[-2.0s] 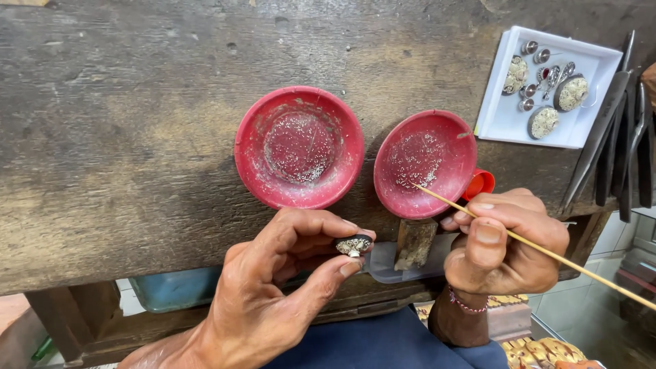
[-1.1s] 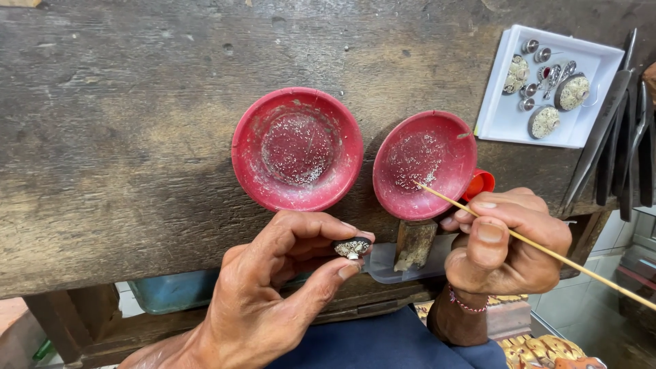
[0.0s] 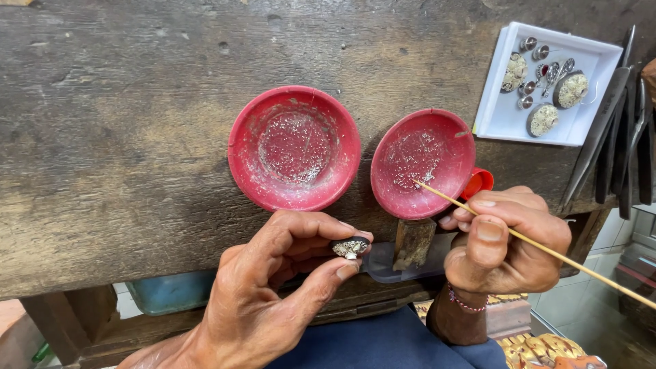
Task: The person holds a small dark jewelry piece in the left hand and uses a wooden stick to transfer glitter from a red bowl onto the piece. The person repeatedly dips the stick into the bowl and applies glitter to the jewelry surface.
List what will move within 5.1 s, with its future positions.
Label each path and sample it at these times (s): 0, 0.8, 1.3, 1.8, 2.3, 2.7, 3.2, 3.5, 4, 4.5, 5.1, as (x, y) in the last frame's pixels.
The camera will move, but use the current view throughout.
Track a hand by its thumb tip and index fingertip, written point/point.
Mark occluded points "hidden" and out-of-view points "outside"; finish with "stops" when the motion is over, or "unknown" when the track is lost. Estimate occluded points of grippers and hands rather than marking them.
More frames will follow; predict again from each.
thin wooden stick: (535, 244) (541, 246) (544, 253) (508, 301) (510, 302) (509, 300) (506, 295) (505, 294) (503, 298) (499, 292) (496, 291)
left hand: (353, 270)/(346, 231) (351, 270)/(346, 237) (349, 274)/(344, 234) (349, 274)/(345, 239) stops
right hand: (491, 214)/(490, 212) (490, 213)/(486, 206) (503, 226)/(497, 217) (459, 278)/(454, 262) (451, 275)/(447, 256) (454, 276)/(449, 257) (454, 271)/(448, 256) (455, 272)/(450, 258) (452, 279)/(445, 261) (451, 274)/(442, 254) (459, 279)/(443, 253)

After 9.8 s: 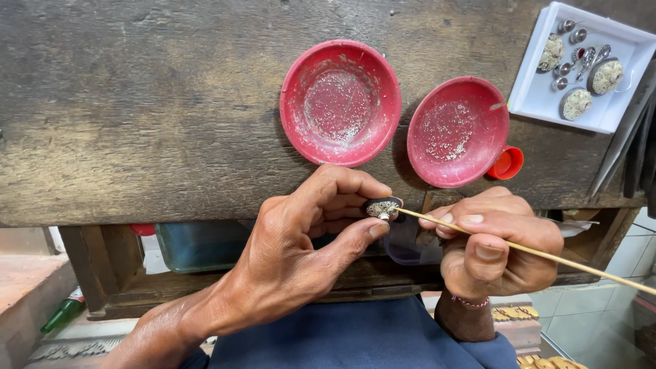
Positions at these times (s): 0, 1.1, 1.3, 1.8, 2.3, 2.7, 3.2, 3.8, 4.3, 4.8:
thin wooden stick: (527, 249) (533, 252) (536, 251) (571, 225) (565, 218) (564, 221) (566, 223) (573, 222) stops
right hand: (490, 236)/(474, 220) (494, 235)/(479, 220) (495, 233)/(482, 220) (534, 197)/(520, 191) (523, 190)/(515, 190) (519, 191)/(511, 189) (522, 191)/(511, 191) (532, 192)/(521, 193) stops

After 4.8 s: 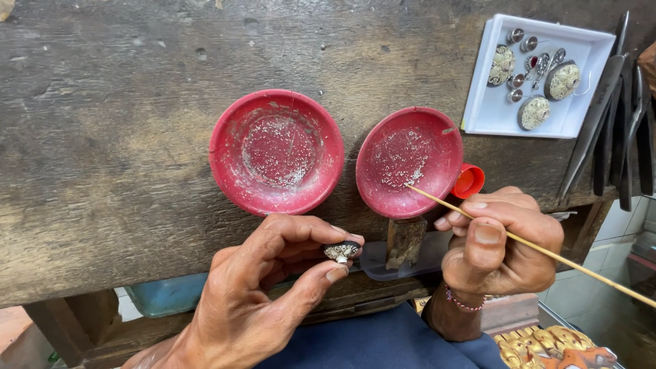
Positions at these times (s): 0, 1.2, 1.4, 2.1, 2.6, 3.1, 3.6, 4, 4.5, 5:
thin wooden stick: (532, 245) (531, 245) (532, 245) (498, 274) (499, 279) (497, 275) (495, 276) (495, 279) (496, 283) (494, 286)
right hand: (489, 216)/(482, 212) (491, 216)/(482, 212) (495, 219)/(485, 214) (466, 265)/(450, 247) (453, 266)/(440, 247) (448, 257)/(436, 243) (448, 260)/(436, 245) (450, 264)/(439, 246) (452, 267)/(439, 248) (458, 268)/(447, 241)

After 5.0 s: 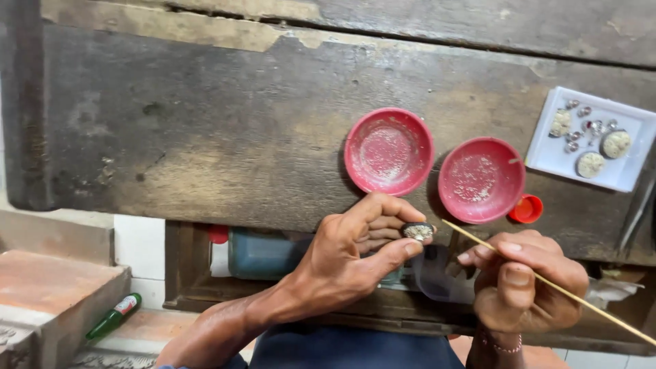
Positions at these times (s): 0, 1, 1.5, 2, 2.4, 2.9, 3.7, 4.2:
thin wooden stick: (549, 283) outside (651, 270) (650, 270) (559, 306) (556, 309) (551, 308) (541, 317)
right hand: (517, 262)/(508, 244) (598, 235)/(585, 227) (593, 233)/(583, 226) (625, 254)/(607, 248) (509, 274)/(504, 265) (501, 274)/(500, 264) (494, 269)/(493, 260) (492, 273)/(486, 268)

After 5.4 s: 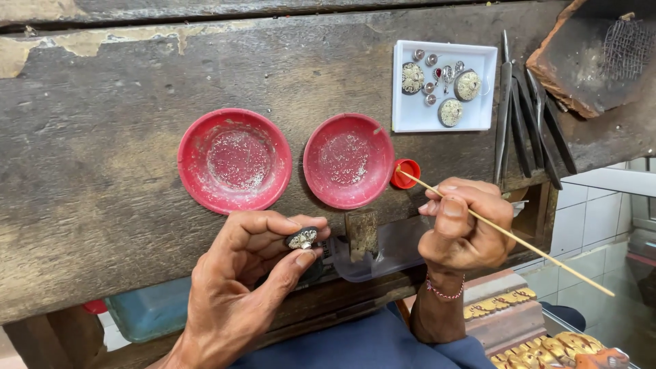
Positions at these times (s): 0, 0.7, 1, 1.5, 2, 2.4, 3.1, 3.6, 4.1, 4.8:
thin wooden stick: (506, 233) (506, 232) (511, 236) (446, 292) (432, 288) (431, 287) (432, 285) (438, 281) (454, 276) (514, 215)
left hand: (309, 262)/(290, 233) (309, 262)/(292, 233) (310, 261)/(292, 233) (309, 257)/(294, 231) (308, 257)/(293, 231) (308, 256)/(294, 231) (308, 256)/(294, 230) (310, 255)/(296, 230) (312, 260)/(300, 232) (312, 257)/(303, 231)
right hand: (458, 196)/(453, 194) (459, 194)/(456, 193) (468, 199)/(462, 197) (403, 273)/(403, 256) (384, 262)/(380, 249) (378, 259)/(375, 247) (378, 258)/(374, 247) (382, 259)/(373, 249) (416, 259)/(408, 244) (481, 185)/(488, 178)

